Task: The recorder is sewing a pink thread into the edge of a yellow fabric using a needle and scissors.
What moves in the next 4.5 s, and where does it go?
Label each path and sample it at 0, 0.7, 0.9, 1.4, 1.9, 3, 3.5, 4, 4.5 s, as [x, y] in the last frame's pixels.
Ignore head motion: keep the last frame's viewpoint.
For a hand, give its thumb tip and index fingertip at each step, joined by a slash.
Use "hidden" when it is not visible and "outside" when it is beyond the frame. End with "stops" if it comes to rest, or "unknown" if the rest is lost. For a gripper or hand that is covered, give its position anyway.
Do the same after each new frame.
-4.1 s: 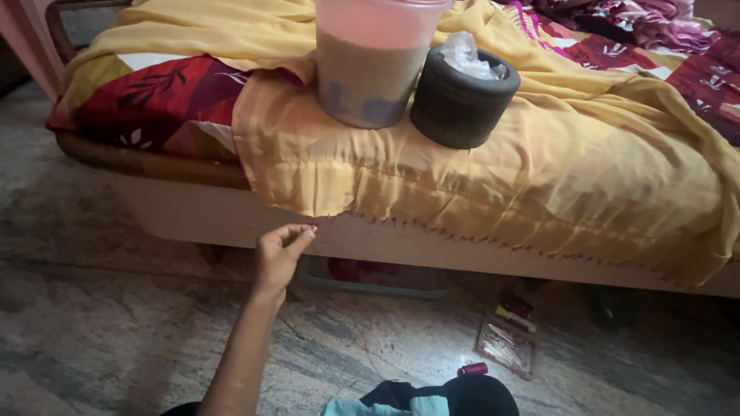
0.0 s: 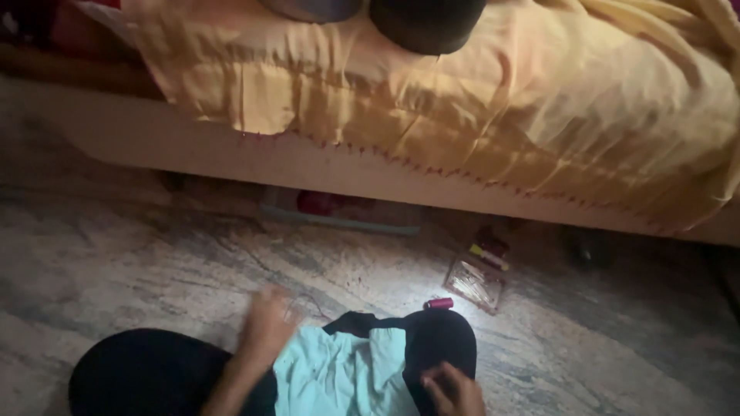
pink thread: [318, 310] [407, 338] [415, 327] [411, 316] [395, 311] [267, 263] [248, 264] [244, 261] [240, 254]
sewing needle: hidden hidden hidden hidden hidden [269, 260] [247, 259] [246, 258] [241, 250]
left hand: [305, 311]/[291, 295] [358, 302]/[357, 299] [340, 294]/[341, 289] [360, 319]/[356, 317] [342, 311]/[340, 303] [253, 261]/[270, 255] [232, 257]/[249, 249] [232, 254]/[244, 248] [239, 254]/[244, 247]
right hand: [426, 381]/[427, 378] [473, 367]/[468, 366] [499, 351]/[493, 350] [489, 282]/[491, 281] [479, 277]/[484, 276] [279, 272]/[275, 262] [255, 278]/[251, 269] [251, 269]/[251, 261] [246, 256]/[245, 242]

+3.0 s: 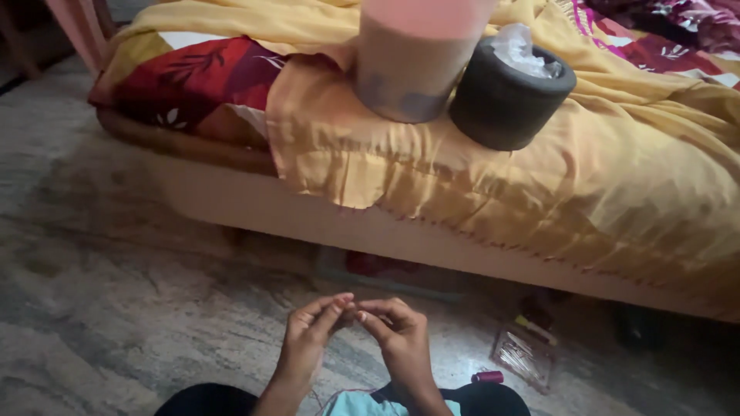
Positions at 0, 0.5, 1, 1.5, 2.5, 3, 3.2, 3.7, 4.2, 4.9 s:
pink thread: [351, 307] [344, 308] [340, 305] [337, 299] [350, 234] [345, 229] [346, 229] [344, 226] [346, 229] hidden
sewing needle: [353, 305] [340, 303] [338, 302] [333, 295] [344, 239] [333, 230] [333, 230] [331, 219] hidden hidden
left hand: [340, 305]/[352, 300] [326, 300]/[338, 294] [326, 297]/[334, 293] [330, 298]/[333, 292] [314, 211]/[310, 216] [308, 209]/[299, 216] [306, 209]/[300, 217] [311, 211]/[310, 206] [307, 207]/[307, 202] [286, 178]/[278, 187]
right hand: [363, 317]/[359, 308] [349, 320]/[347, 312] [344, 312]/[343, 305] [339, 300]/[338, 288] [345, 241]/[344, 235] [332, 231]/[334, 221] [333, 233]/[335, 223] [333, 222]/[333, 220] [340, 235]/[354, 230] [444, 129]/[464, 110]

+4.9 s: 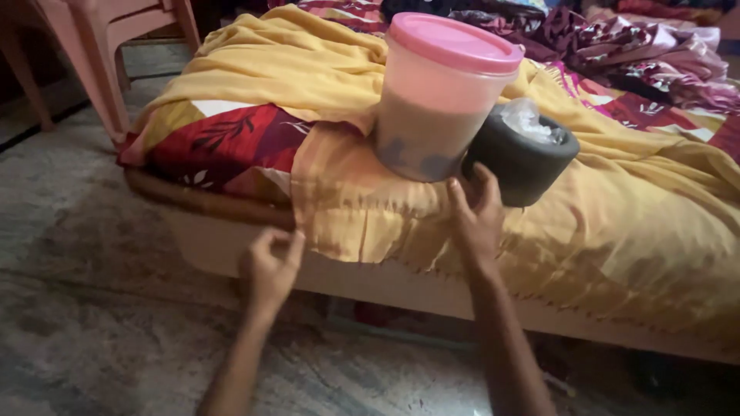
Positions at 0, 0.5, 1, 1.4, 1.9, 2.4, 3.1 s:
plastic tub with pink lid: [439, 98] [427, 85] [371, 70] [380, 96] stops
left hand: [302, 231]/[294, 240] [323, 136]/[308, 125] [306, 174]/[297, 162] [317, 259]/[325, 264] [342, 255]/[345, 261] [342, 253]/[344, 258] [345, 255]/[349, 261]
right hand: [452, 184]/[469, 166] [442, 153]/[442, 131] [348, 162]/[369, 131] [389, 256]/[385, 251] [376, 261]/[375, 252] [364, 256]/[364, 249] [379, 269]/[380, 265]

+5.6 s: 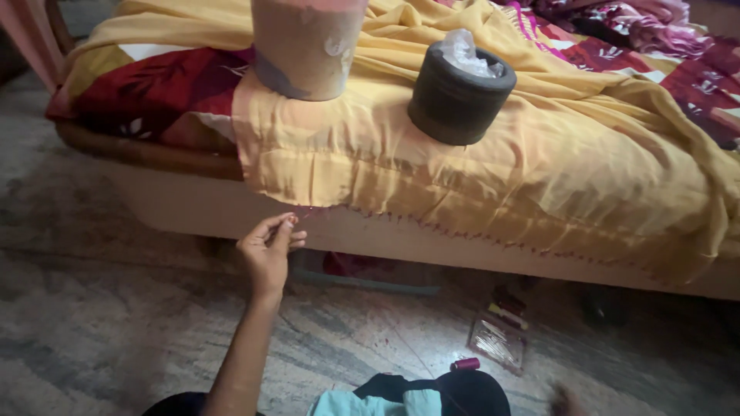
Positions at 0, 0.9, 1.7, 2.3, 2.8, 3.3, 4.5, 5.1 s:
pink thread: [303, 216] [298, 234] [298, 237] [299, 241] [300, 263] [291, 252] [315, 283] [319, 343]
sewing needle: hidden [303, 246] [301, 250] [297, 259] hidden hidden hidden hidden
left hand: [288, 220]/[292, 216] [291, 265]/[288, 265] [292, 269]/[293, 269] [294, 266]/[297, 262] [281, 263]/[283, 264] [281, 261]/[285, 259] [310, 290]/[313, 274] [190, 357]/[205, 351]

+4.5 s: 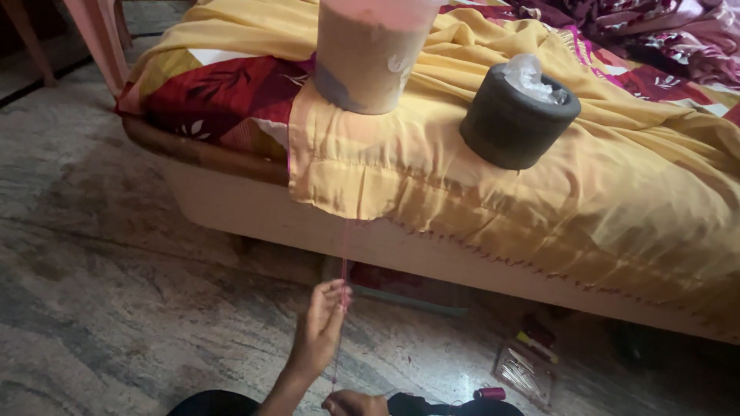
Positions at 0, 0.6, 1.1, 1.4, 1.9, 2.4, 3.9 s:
pink thread: [345, 295] [340, 352] [338, 390] [349, 369] [353, 309] [358, 233] [358, 231]
left hand: [339, 301]/[342, 285] [212, 357]/[226, 352] [120, 363]/[133, 355] [181, 326]/[187, 323] [331, 217]/[327, 217] [336, 216]/[332, 215] [338, 215]/[333, 211]

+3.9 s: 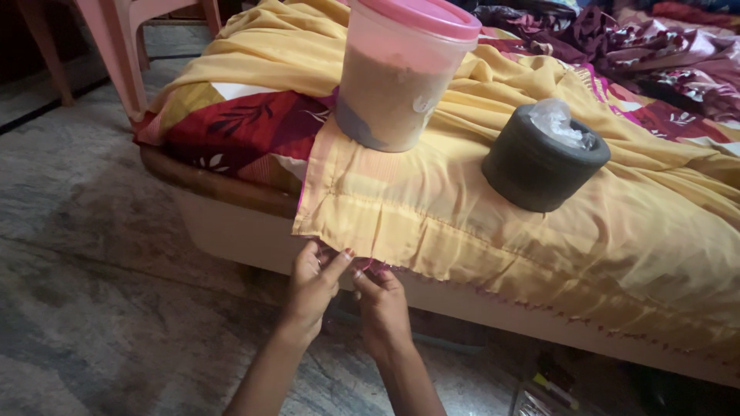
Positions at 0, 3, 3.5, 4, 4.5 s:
pink thread: [368, 266] [404, 308] [405, 320] [384, 296] [370, 286]
sewing needle: [355, 269] hidden hidden hidden [371, 303]
left hand: [348, 251]/[343, 245] [358, 265]/[363, 261] [353, 264]/[358, 262] [354, 286]/[354, 281] [359, 316]/[357, 304]

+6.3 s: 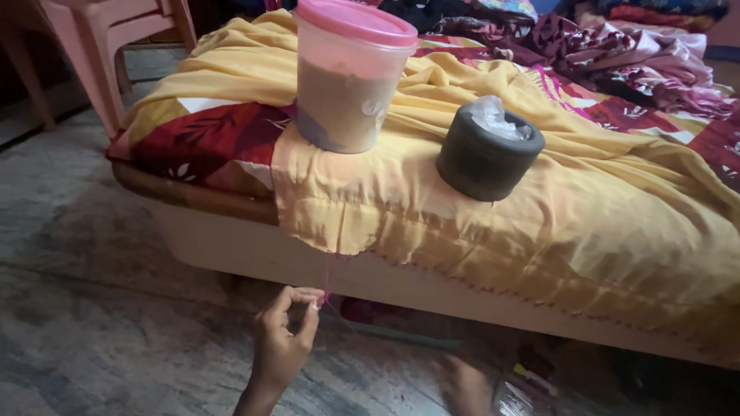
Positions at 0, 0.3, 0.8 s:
pink thread: [326, 294] [326, 289] [338, 264]
left hand: [313, 303]/[313, 301] [311, 303]/[313, 301] [327, 265]/[329, 264]
right hand: [430, 375]/[432, 361] [331, 377]/[331, 361] unknown

